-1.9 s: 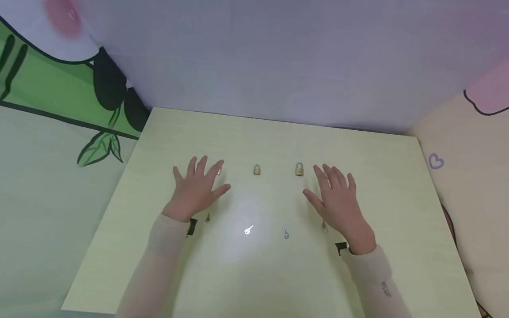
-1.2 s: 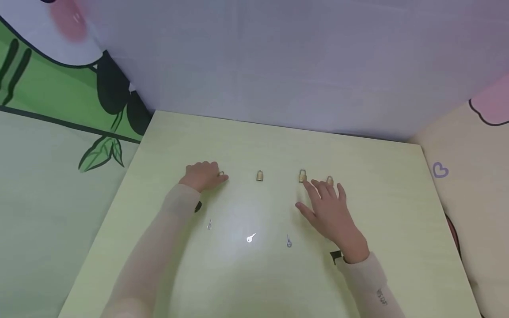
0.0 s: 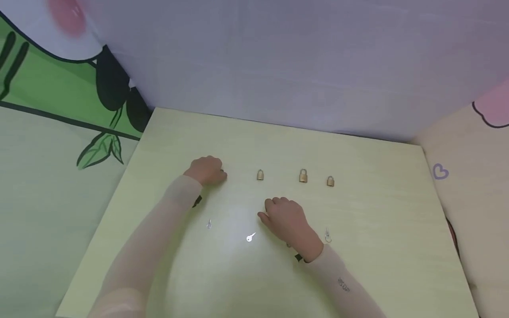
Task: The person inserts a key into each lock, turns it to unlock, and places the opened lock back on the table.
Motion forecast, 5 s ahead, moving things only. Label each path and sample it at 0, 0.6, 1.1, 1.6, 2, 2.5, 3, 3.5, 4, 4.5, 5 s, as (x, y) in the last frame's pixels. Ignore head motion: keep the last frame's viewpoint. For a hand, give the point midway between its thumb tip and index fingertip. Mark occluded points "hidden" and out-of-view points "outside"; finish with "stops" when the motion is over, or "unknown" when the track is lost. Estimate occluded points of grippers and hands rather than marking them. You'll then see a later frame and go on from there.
small silver key: (209, 224) hidden hidden hidden hidden hidden (203, 224) (206, 220) (209, 215) (211, 202) (216, 189)
right hand: (259, 215) (208, 224) (205, 226) (204, 223) (204, 224) (205, 224) (203, 228) (201, 225) (204, 218) (203, 206) (208, 196)

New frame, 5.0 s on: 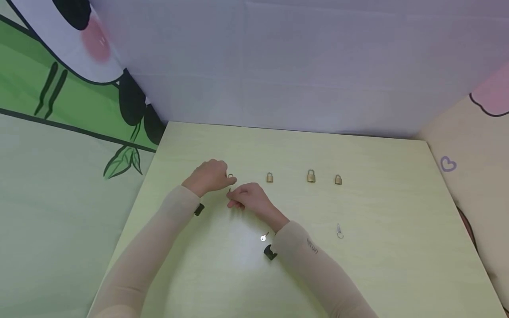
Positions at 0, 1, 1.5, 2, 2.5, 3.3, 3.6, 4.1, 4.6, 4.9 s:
right hand: (222, 198) (224, 195) (224, 195) (225, 192) (224, 188) stops

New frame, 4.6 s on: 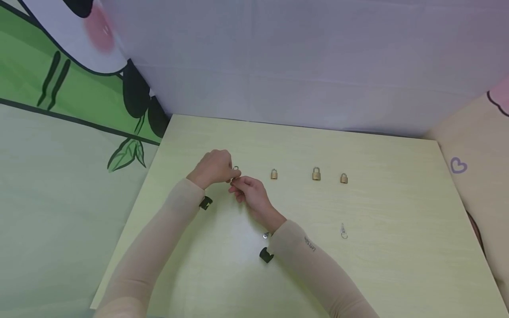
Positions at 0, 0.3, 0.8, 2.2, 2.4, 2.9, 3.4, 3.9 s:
small brass padlock: (235, 172) (235, 173) (234, 177) (235, 189) hidden hidden hidden hidden
small silver key: hidden hidden (232, 185) (232, 198) (232, 198) hidden hidden hidden
left hand: (225, 177) (224, 176) (225, 181) (226, 191) (231, 188) (252, 180) (269, 176) (269, 175)
right hand: (225, 183) (225, 184) (237, 200) (273, 206) (278, 207) (295, 208) stops

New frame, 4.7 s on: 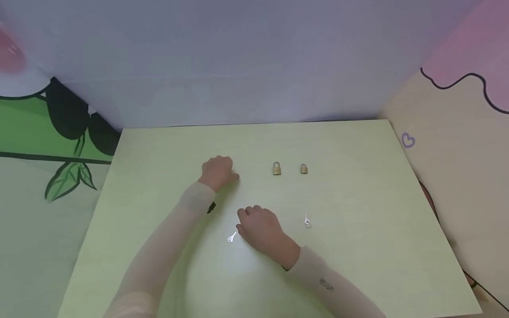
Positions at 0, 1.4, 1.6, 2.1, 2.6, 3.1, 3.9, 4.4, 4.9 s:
small brass padlock: hidden (226, 177) (225, 177) hidden hidden hidden (224, 184) (220, 191) (216, 198)
small silver key: (232, 237) hidden hidden hidden (225, 234) (222, 222) (222, 203) (218, 205) (214, 210)
left hand: (225, 175) (216, 180) (216, 181) (216, 183) (216, 182) (217, 181) (214, 187) (211, 194) (205, 199)
right hand: (236, 223) (228, 237) (229, 236) (229, 234) (225, 237) (217, 228) (216, 209) (211, 211) (207, 215)

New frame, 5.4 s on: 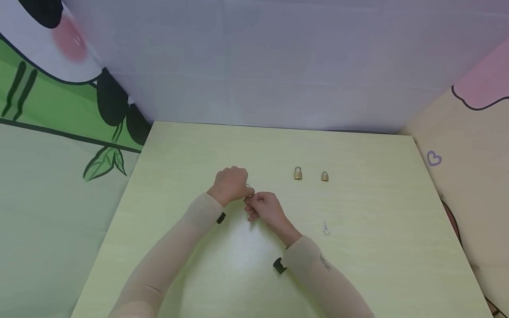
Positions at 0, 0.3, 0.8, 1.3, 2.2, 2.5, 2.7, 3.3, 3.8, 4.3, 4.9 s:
left hand: (237, 189) (237, 189) (237, 189) (236, 188) (235, 186) (238, 183) (240, 183) (240, 183) (241, 183) (243, 186) (248, 191)
right hand: (238, 202) (238, 200) (238, 201) (238, 198) (237, 196) (239, 194) (241, 194) (241, 193) (240, 193) (247, 199) (283, 207)

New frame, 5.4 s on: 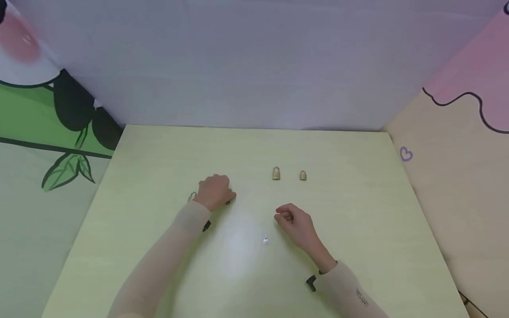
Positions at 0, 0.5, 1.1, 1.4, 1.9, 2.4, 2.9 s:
left hand: (222, 195) (222, 195) (232, 186) (249, 178) (263, 174) (272, 173) (272, 174)
right hand: (269, 215) (274, 219) (273, 225) (278, 229) (282, 236) (283, 242) (283, 242)

